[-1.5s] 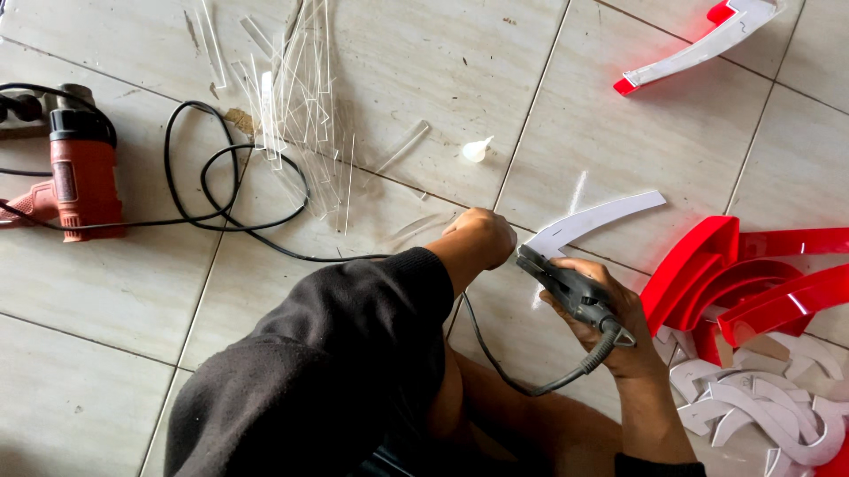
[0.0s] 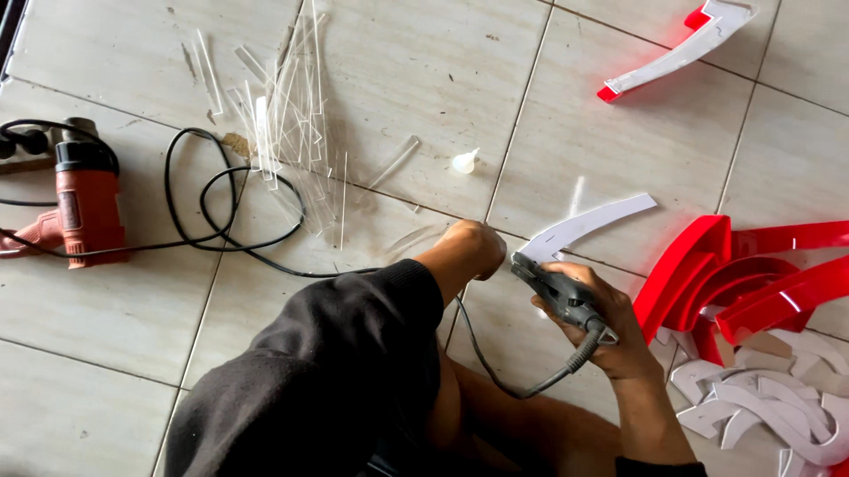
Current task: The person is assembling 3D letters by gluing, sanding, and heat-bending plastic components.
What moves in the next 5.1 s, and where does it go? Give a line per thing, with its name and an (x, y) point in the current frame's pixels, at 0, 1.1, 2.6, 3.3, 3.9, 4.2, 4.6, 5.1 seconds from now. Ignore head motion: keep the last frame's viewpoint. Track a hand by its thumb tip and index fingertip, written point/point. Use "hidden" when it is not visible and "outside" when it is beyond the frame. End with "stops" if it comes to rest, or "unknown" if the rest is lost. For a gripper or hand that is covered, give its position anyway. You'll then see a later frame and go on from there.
left hand: (473, 270)/(481, 263) (473, 275)/(481, 265) (481, 252)/(489, 247) (484, 242)/(492, 243) (482, 244)/(487, 246) stops
right hand: (535, 302)/(547, 266) (534, 303)/(546, 268) (544, 289)/(554, 260) stops

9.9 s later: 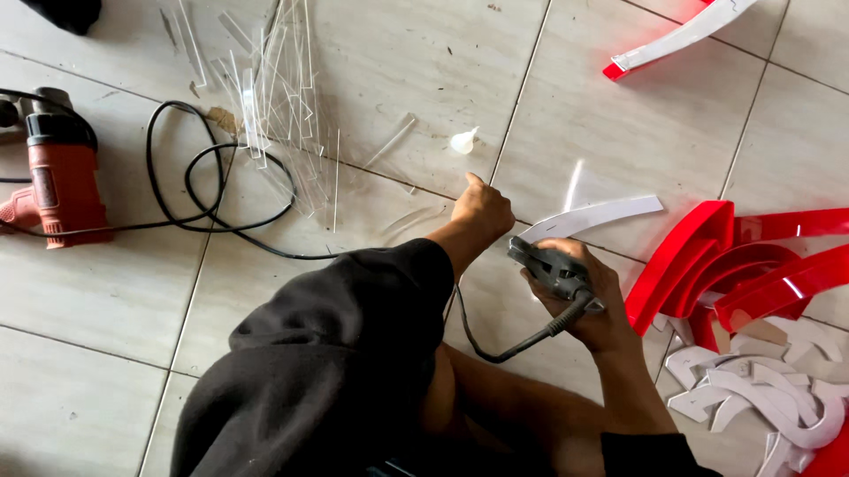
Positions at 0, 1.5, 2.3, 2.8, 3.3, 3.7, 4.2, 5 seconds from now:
left hand: (496, 211)/(489, 217) (504, 219)/(497, 227) (507, 219)/(510, 224) (501, 220)/(543, 227) (504, 217)/(538, 228) (505, 214)/(538, 230) (506, 216)/(534, 233) (512, 216)/(524, 231)

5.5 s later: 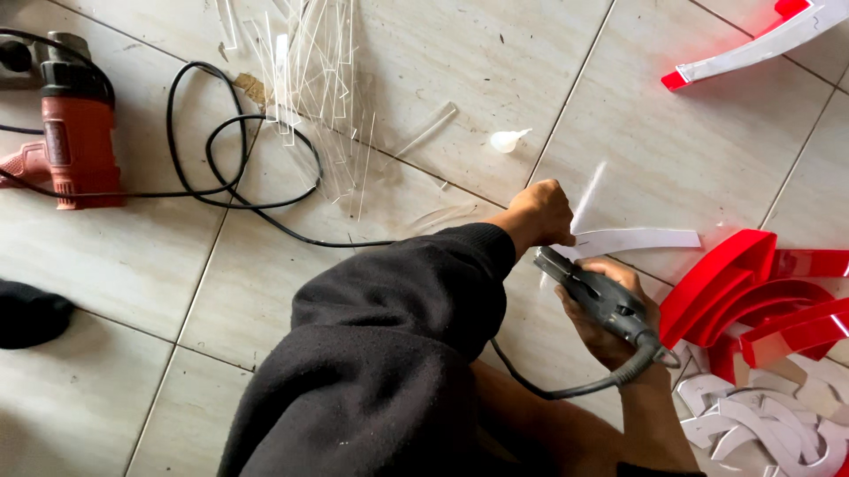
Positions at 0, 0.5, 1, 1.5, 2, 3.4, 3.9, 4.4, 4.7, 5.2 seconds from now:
curved white letter piece with clear edging: (620, 240) (618, 239) (618, 243) (618, 241) (618, 244) (617, 229) (617, 226) (615, 221) (614, 224) (613, 215)
left hand: (550, 226)/(557, 240) (562, 234)/(552, 235) (552, 230)/(551, 238) (553, 229)/(547, 241) (551, 224)/(544, 235) (531, 235)/(532, 237) (529, 233)/(536, 237) (524, 239)/(536, 238) (523, 240)/(534, 238) (523, 248)/(530, 245)
right hand: (560, 285)/(583, 268) (556, 287)/(573, 295) (554, 282)/(579, 267) (554, 284)/(580, 264) (556, 285)/(573, 273) (549, 283)/(570, 271) (555, 286)/(573, 281) (555, 300)/(583, 280) stops

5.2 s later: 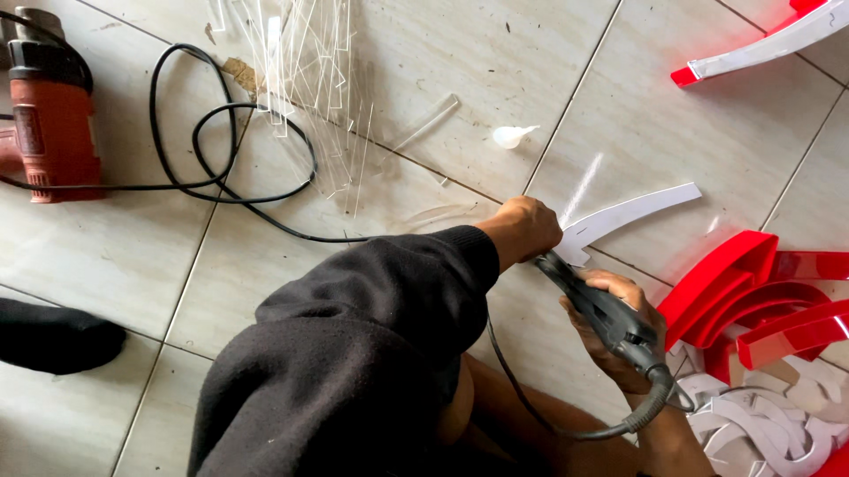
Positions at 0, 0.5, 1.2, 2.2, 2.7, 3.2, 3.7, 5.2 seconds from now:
black hair straightener: (605, 317) (595, 321) (591, 323) (589, 323) (589, 321) (605, 328) (596, 315) (639, 275)
curved white letter piece with clear edging: (620, 215) (610, 238) (611, 230) (615, 239) (616, 242) (612, 246) (598, 148) (547, 152)
left hand: (525, 247)/(533, 244) (516, 237)/(525, 235) (514, 248)/(525, 242) (536, 225)/(535, 236) (543, 222)/(538, 236) (545, 225)/(538, 234) (519, 225)/(538, 219) (573, 201)/(592, 199)
right hand: (567, 292)/(591, 282) (556, 305)/(583, 294) (558, 309)/(580, 295) (558, 307)/(578, 294) (556, 308)/(579, 295) (562, 320)/(598, 304) (622, 321)/(613, 294) (599, 257)/(613, 241)

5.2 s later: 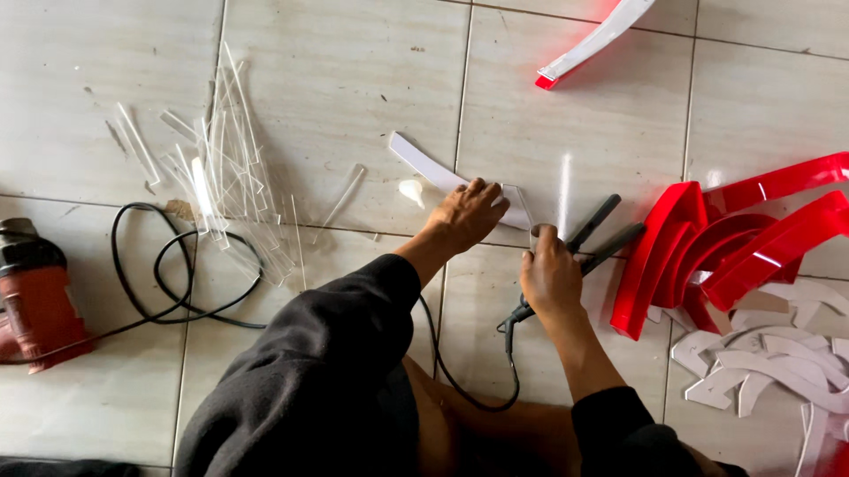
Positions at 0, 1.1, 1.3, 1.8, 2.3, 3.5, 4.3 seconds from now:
curved white letter piece with clear edging: (450, 182) (448, 187) (447, 187) (460, 174) (493, 176) (533, 199) (536, 204)
left hand: (490, 215)/(504, 207) (486, 221)/(503, 206) (491, 221)/(505, 205) (488, 217)/(502, 219) (486, 222)/(490, 227) (467, 223)/(465, 223) (475, 229)/(457, 216)
right hand: (530, 256)/(535, 237) (506, 250)/(521, 236) (507, 250)/(523, 233) (510, 252)/(516, 244) (485, 259)/(509, 215) (502, 247)/(501, 221) (426, 286)/(425, 281)

